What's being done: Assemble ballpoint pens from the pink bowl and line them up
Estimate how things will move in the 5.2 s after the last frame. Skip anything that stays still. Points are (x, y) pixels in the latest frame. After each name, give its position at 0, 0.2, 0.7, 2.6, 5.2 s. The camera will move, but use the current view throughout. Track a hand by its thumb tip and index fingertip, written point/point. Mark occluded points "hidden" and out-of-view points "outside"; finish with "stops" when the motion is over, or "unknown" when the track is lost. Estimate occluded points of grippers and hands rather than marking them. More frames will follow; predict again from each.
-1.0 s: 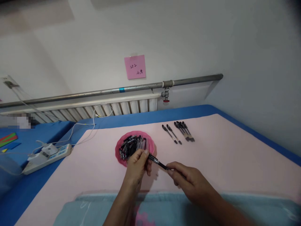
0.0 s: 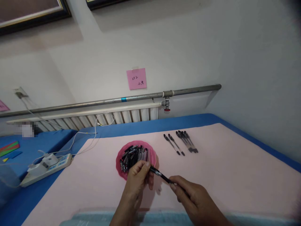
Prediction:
ballpoint pen with black grip: (172, 183) (172, 184) (171, 185) (164, 192) (165, 194)
black and clear pen cap: (155, 170) (157, 174) (157, 173) (151, 179) (149, 178)
left hand: (150, 162)/(151, 170) (153, 163)/(153, 172) (150, 161)/(155, 170) (143, 159)/(147, 173) (142, 155)/(147, 173)
right hand: (171, 184)/(168, 190) (170, 186)/(165, 190) (170, 184)/(169, 193) (161, 191)/(160, 197) unknown

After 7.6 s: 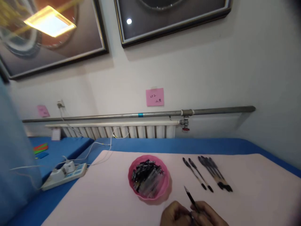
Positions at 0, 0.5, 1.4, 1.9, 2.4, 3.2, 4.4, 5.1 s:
ballpoint pen with black grip: hidden hidden (203, 210) (204, 211) (206, 213) (205, 219) (206, 212) (227, 177)
black and clear pen cap: hidden (192, 213) (193, 212) (188, 202) (180, 196) (180, 201) (186, 193) (217, 164)

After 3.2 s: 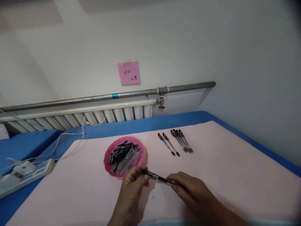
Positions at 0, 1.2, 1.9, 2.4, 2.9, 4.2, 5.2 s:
ballpoint pen with black grip: (170, 182) (172, 175) (190, 142) stops
black and clear pen cap: (150, 174) (156, 164) (184, 133) stops
pink bowl of pen parts: (125, 157) (125, 157) (125, 157) (125, 157) (127, 163) (144, 177) (144, 176)
clear pen barrel: hidden hidden hidden hidden hidden (165, 163) (149, 194)
left hand: (148, 175)/(146, 169) (150, 172)/(148, 166) (156, 176)/(155, 172) (119, 163)/(122, 159) (132, 171)/(135, 172) (136, 169)/(138, 170) (128, 166)/(126, 163)
right hand: (174, 183)/(166, 183) (177, 175)/(171, 175) (190, 143)/(190, 138) (175, 152)/(169, 149) (168, 162)/(160, 160) (161, 161)/(166, 171) (151, 207)/(160, 209)

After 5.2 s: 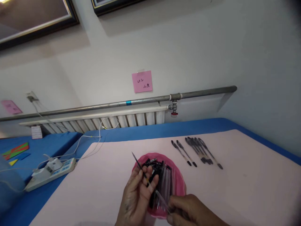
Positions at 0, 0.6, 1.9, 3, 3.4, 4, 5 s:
clear pen barrel: (166, 204) (166, 204) (182, 175) (182, 172) (182, 173) (181, 173) (188, 172)
left hand: (143, 171)/(141, 168) (147, 172)/(144, 167) (132, 169)/(134, 168) (147, 179)/(153, 174) (151, 178)/(153, 175) (150, 178)/(152, 178) (171, 191)/(174, 192)
right hand: (169, 218)/(178, 221) (169, 217)/(178, 221) (177, 176)/(182, 184) (177, 174)/(181, 183) (177, 175)/(181, 183) (176, 176)/(178, 182) (184, 171)/(183, 173)

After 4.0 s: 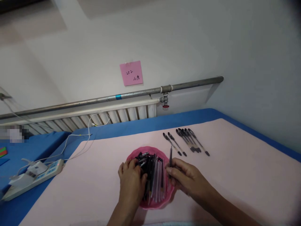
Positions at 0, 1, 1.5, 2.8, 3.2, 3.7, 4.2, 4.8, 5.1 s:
clear pen barrel: (170, 164) (177, 162) (175, 165) (173, 168) (177, 162) (177, 162) (162, 200) (173, 185) (177, 176)
small black pen end plug: hidden (162, 180) (161, 180) (161, 183) (166, 176) (166, 178) (173, 192) (185, 214) (186, 201)
left hand: (142, 172)/(144, 172) (161, 183)/(164, 183) (160, 179)/(158, 181) (162, 181)/(156, 189) (145, 172)/(148, 170) (147, 178)/(151, 173) (145, 171)/(141, 168) (142, 173)/(141, 170) (129, 166)/(130, 165)
right hand: (166, 168)/(168, 173) (173, 162)/(173, 165) (170, 162)/(172, 167) (169, 165)/(170, 172) (173, 157)/(175, 164) (172, 160)/(174, 166) (164, 208)/(173, 210) (165, 178)/(174, 182) (168, 167)/(176, 176)

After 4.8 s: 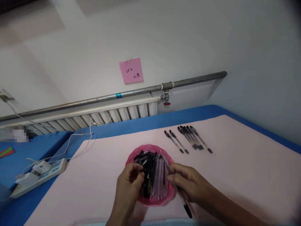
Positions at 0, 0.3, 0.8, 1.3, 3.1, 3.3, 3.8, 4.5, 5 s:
clear pen barrel: (175, 183) (179, 174) (181, 166) (180, 167) (180, 169) (180, 169) (179, 169) (178, 170) (178, 196)
small black pen end plug: (188, 212) (188, 198) (189, 188) (187, 189) (187, 189) (187, 189) (186, 189) (185, 190) hidden
left hand: (144, 171)/(143, 168) (131, 165)/(132, 163) (128, 168)/(133, 164) (133, 176)/(141, 171) (134, 182)/(135, 169) (131, 173)/(134, 162) (134, 183)/(139, 179) (135, 180)/(140, 179) (139, 174)/(136, 172)
right hand: (167, 176)/(177, 180) (170, 165)/(179, 173) (173, 158)/(183, 167) (172, 160)/(183, 169) (173, 161)/(182, 170) (173, 161)/(182, 170) (172, 161)/(180, 170) (171, 162)/(179, 170) (170, 193)/(180, 200)

